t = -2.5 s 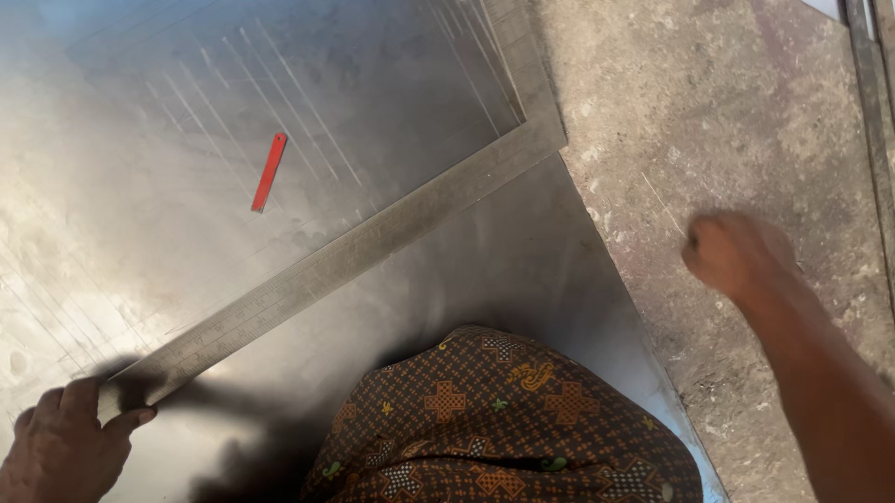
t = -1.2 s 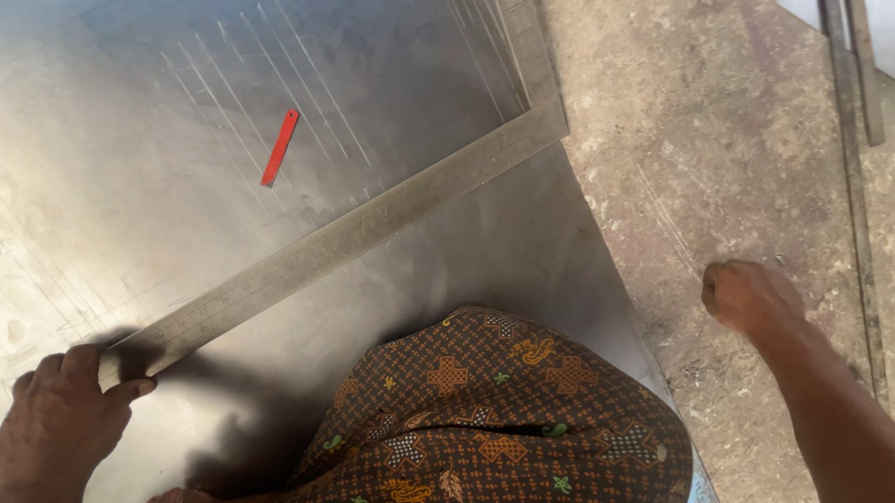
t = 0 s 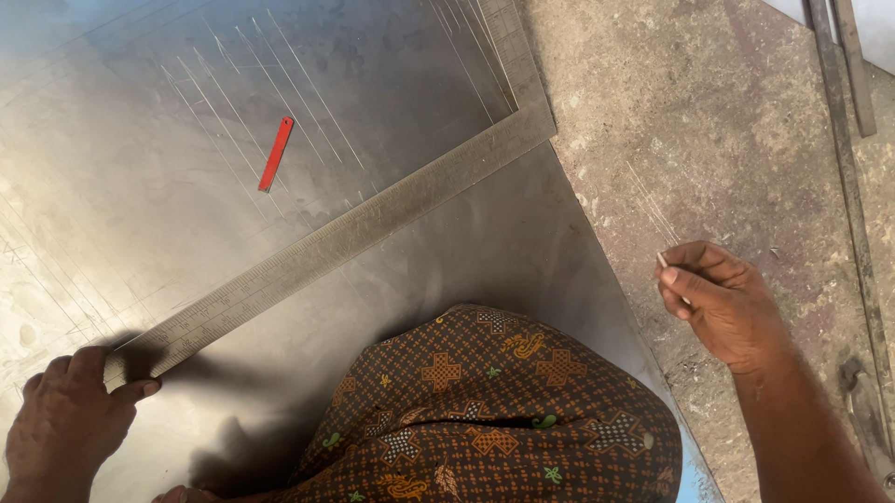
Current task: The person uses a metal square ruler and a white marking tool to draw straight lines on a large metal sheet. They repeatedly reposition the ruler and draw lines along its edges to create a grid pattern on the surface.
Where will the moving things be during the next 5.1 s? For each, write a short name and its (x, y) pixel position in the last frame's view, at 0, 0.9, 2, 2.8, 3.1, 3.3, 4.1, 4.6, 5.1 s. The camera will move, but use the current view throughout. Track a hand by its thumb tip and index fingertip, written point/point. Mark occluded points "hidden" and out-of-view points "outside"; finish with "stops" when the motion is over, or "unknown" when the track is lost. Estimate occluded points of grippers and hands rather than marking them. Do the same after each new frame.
metal L-shaped square ruler: (392, 208) (404, 212) (421, 222) (419, 223) (413, 221) (412, 220) (421, 218) (424, 227) (423, 228)
white chalk marking stick: (668, 270) (614, 247) (581, 261) (580, 257) (576, 253) (575, 252) (587, 202) (570, 178) (569, 182)
left hand: (154, 385)/(96, 363) (155, 384)/(98, 366) (171, 372)/(123, 350) (165, 379)/(110, 353) (162, 386)/(105, 360) (161, 383)/(105, 353) (159, 380)/(103, 347) (161, 379)/(99, 349) (156, 382)/(97, 352)
right hand: (671, 273)/(668, 265) (617, 258)/(611, 246) (586, 267)/(585, 261) (584, 263)/(585, 259) (578, 258)/(581, 254) (577, 258)/(581, 254) (591, 210)/(594, 204) (570, 184)/(572, 189) (570, 186)/(574, 193)

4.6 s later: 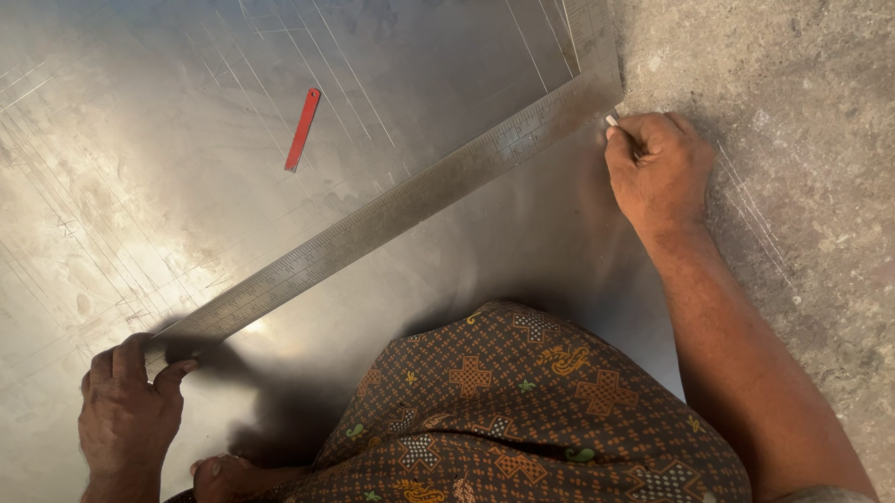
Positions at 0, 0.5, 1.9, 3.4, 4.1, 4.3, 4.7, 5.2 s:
metal L-shaped square ruler: (445, 182) (444, 182) (415, 196) (439, 194) (448, 199) stops
white chalk marking stick: (613, 123) (612, 127) (693, 100) (582, 92) (596, 100) (599, 103) (609, 118) (584, 109)
left hand: (196, 365)/(137, 342) (192, 368)/(137, 345) (181, 388)/(131, 365) (218, 381)/(174, 375) (225, 377)/(186, 378) (225, 380)/(178, 373) (227, 381)/(179, 379) (224, 377)/(179, 381)
right hand: (613, 131)/(616, 139) (614, 133)/(618, 143) (696, 110)/(693, 113) (586, 100)/(596, 111) (602, 106)/(606, 101) (606, 109)/(610, 106) (615, 133)/(628, 134) (588, 115)/(593, 121)

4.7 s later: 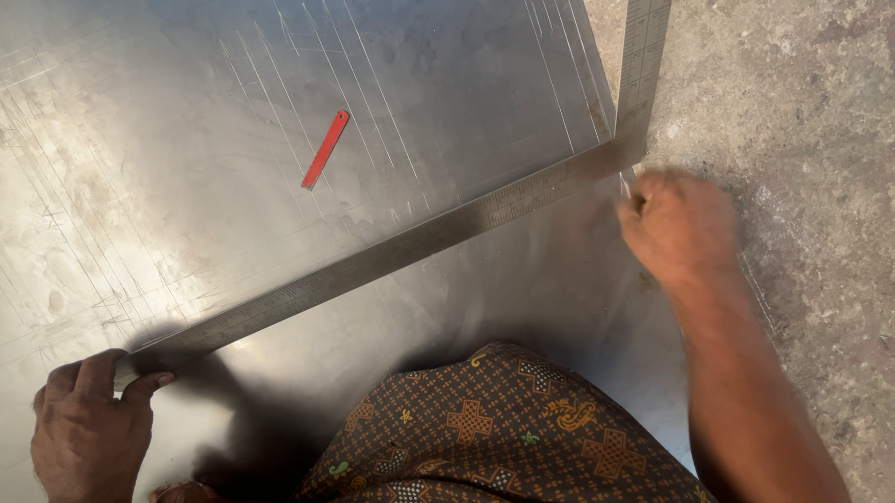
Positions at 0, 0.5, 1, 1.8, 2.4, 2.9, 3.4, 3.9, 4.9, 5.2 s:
white chalk marking stick: (626, 191) (609, 180) (611, 204) (635, 169) (651, 129) (653, 132) (603, 198) (594, 198) (595, 202) (664, 122)
left hand: (172, 382)/(115, 372) (170, 377)/(114, 375) (168, 381)/(111, 370) (169, 379)/(111, 366) (170, 376)/(115, 364) (167, 371)/(111, 361) (171, 372)/(118, 350) (171, 372)/(120, 352) (171, 375)/(119, 348) (178, 374)/(127, 359)
right hand: (629, 207)/(641, 210) (612, 187)/(616, 193) (606, 217)/(620, 218) (643, 188)/(642, 182) (651, 136)/(651, 136) (650, 137)/(652, 139) (606, 206)/(612, 209) (597, 207)/(603, 215) (602, 203)/(604, 203) (675, 140)/(676, 137)

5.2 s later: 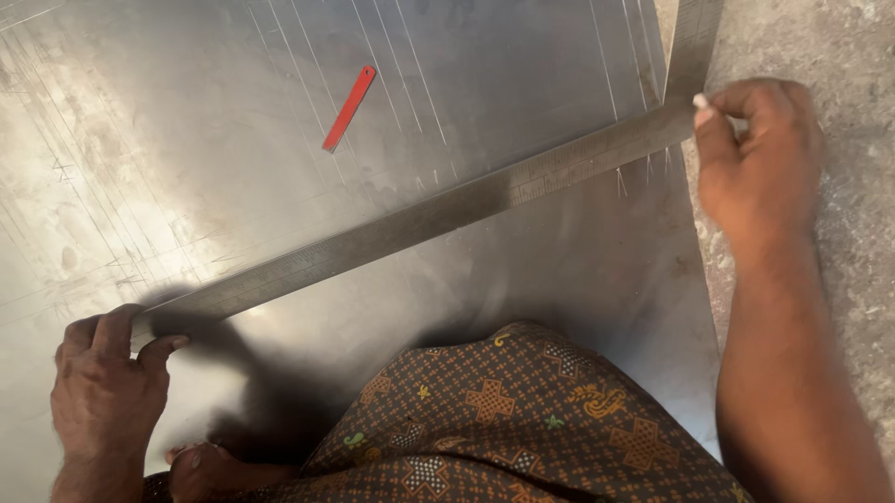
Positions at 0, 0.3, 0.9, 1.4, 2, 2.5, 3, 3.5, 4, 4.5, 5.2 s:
metal L-shaped square ruler: (475, 200) (456, 203) (440, 211) (428, 206) (406, 192) (354, 217) (419, 189) (423, 209) (405, 220) (390, 239) (377, 246)
white chalk marking stick: (701, 102) (687, 91) (667, 111) (765, 83) outside (353, 381) (345, 293) (376, 279) (387, 265) (385, 271) (392, 270)
left hand: (183, 339)/(133, 320) (149, 359)/(103, 325) (139, 352)/(89, 318) (137, 353)/(85, 330) (130, 335)/(82, 301) (128, 331)/(83, 307) (119, 335)/(91, 308) (123, 342)/(72, 323) (139, 347)/(92, 335) (144, 349)/(100, 334) (146, 351)/(104, 334)
right hand: (711, 120)/(713, 118) (690, 108)/(687, 105) (668, 115)/(663, 121) (765, 90)/(760, 86) outside (356, 401)/(364, 379) (353, 301)/(362, 303) (380, 287)/(382, 296) (394, 276)/(395, 293) (393, 277)/(395, 288) (401, 279)/(403, 291)

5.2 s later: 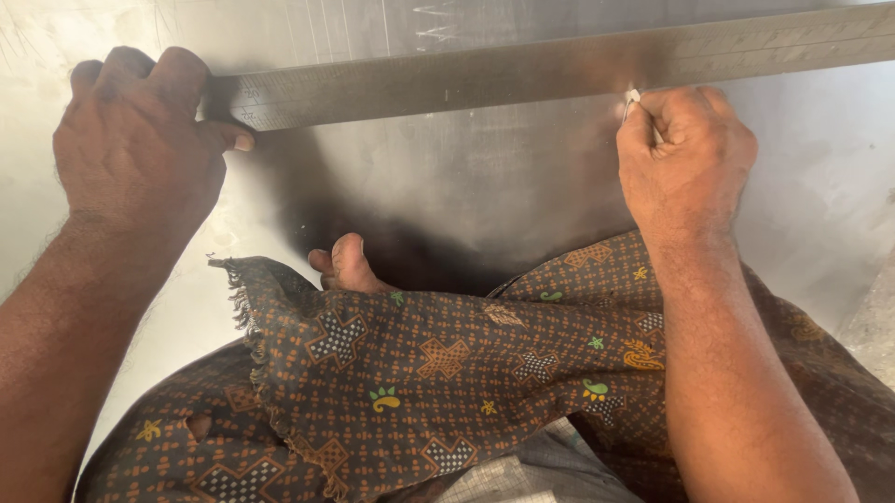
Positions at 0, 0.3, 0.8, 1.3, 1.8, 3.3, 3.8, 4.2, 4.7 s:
metal L-shaped square ruler: (629, 60) (630, 57) (630, 61) (629, 64) (625, 60) (380, 41) (393, 26) (400, 25) (425, 22)
white chalk marking stick: (632, 98) (628, 116) (618, 100) (614, 131) (613, 100) (740, 19) (744, 9) (735, 7) (770, 3)
left hand: (247, 139)/(189, 97) (249, 142)/(195, 102) (253, 143)/(196, 102) (247, 140)/(190, 97) (247, 140)/(189, 99) (190, 117)/(157, 7) (195, 95)/outside (200, 93)/outside (186, 76)/outside
right hand: (640, 112)/(641, 127) (642, 129)/(641, 122) (626, 119)/(622, 131) (624, 138)/(624, 138) (621, 109)/(619, 120) outside outside outside outside

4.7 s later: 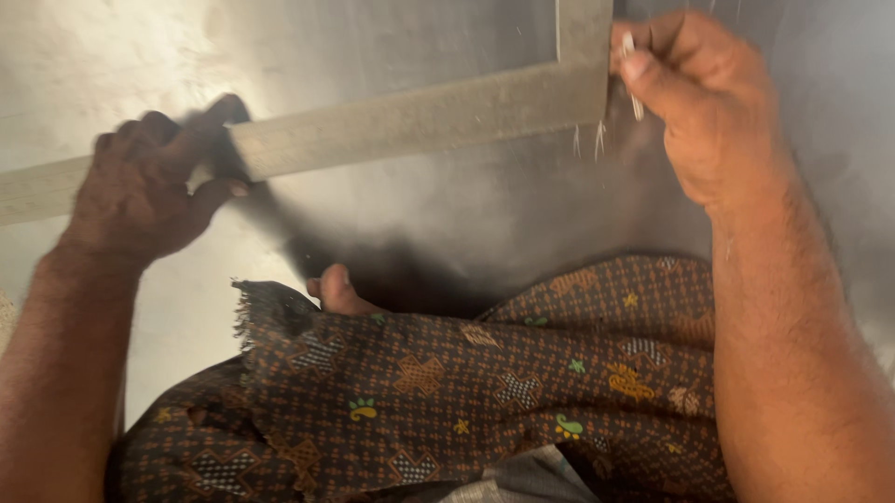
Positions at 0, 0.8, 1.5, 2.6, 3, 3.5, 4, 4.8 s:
metal L-shaped square ruler: (392, 123) (410, 115) (399, 119) (337, 130) (321, 133) (323, 124) (336, 121) (341, 120)
white chalk marking stick: (633, 75) (668, 54) (655, 51) (590, 177) (512, 255) (529, 239) (541, 228) (554, 218)
left hand: (237, 181)/(229, 104) (244, 179)/(221, 99) (255, 187)/(231, 111) (239, 188)/(221, 121) (241, 183)/(207, 137) (238, 176)/(196, 152) stops
right hand: (629, 60)/(623, 58) (672, 26)/(659, 28) (665, 30)/(658, 40) (586, 187)/(589, 189) (516, 268)/(522, 258) (530, 252)/(539, 243) (543, 242)/(550, 236) (553, 229)/(561, 224)

